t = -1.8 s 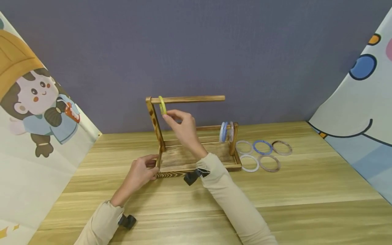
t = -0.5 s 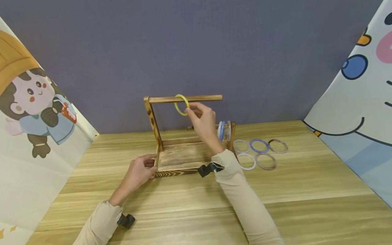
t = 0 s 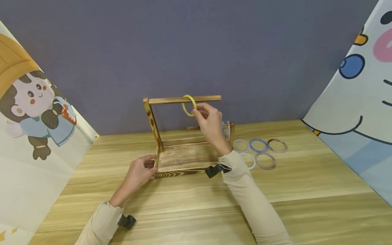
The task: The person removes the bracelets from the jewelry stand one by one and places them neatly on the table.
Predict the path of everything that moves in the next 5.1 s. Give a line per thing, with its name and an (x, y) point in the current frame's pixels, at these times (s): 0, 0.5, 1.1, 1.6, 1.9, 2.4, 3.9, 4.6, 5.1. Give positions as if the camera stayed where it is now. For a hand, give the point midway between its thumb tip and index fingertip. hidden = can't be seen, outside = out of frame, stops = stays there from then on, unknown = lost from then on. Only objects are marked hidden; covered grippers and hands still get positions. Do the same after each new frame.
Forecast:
yellow bangle: (189, 105) (202, 106) (213, 105) (223, 101) (231, 101) (247, 112) (283, 147) (287, 157) (288, 161)
right hand: (193, 108) (205, 108) (217, 107) (228, 103) (236, 104) (253, 114) (295, 144) (299, 155) (297, 159)

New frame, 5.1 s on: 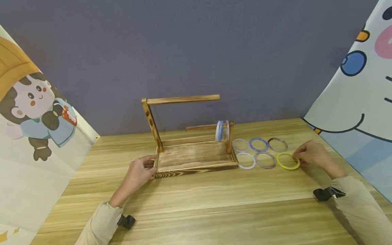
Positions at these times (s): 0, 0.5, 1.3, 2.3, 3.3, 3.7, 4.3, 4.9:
right hand: (298, 158) (297, 158) (294, 153) (241, 143) (221, 134) (225, 128) (222, 133) (216, 134)

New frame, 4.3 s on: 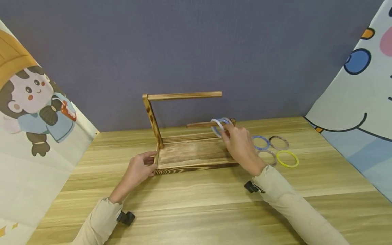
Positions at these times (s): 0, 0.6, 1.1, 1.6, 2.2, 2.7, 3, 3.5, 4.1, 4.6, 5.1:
white bangle: (218, 129) (214, 129) (208, 130) (196, 129) (190, 131) (191, 139) (195, 143) (210, 155) (237, 161) (251, 172) (253, 177)
right hand: (224, 131) (218, 131) (213, 131) (203, 130) (198, 130) (200, 138) (203, 142) (219, 153) (246, 158) (257, 166) (258, 172)

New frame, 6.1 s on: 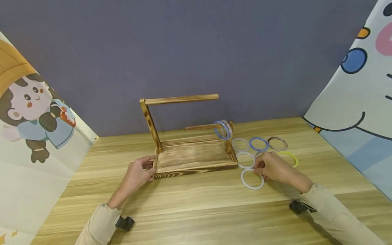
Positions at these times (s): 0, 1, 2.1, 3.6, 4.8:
blue bangle: (222, 130) (222, 130) (220, 131) (216, 132) (199, 134)
right hand: (256, 173) (249, 153) (226, 129) (220, 138) (201, 141)

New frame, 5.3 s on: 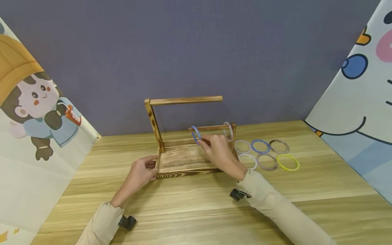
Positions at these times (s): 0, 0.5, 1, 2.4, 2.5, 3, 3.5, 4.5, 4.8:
blue bangle: (197, 135) (191, 137) (197, 144) (241, 164) (244, 164) (262, 161) (271, 170) (276, 179) (276, 180)
right hand: (199, 142) (197, 141) (205, 145) (251, 160) (255, 160) (272, 157) (279, 164) (283, 174) (283, 175)

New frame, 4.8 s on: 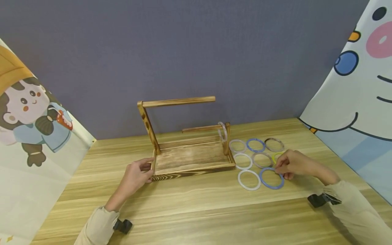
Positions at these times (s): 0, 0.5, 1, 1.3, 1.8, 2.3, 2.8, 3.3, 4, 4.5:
right hand: (278, 173) (278, 174) (278, 171) (276, 167) (264, 156) (248, 146) (238, 138) (226, 133) (223, 133) (217, 134)

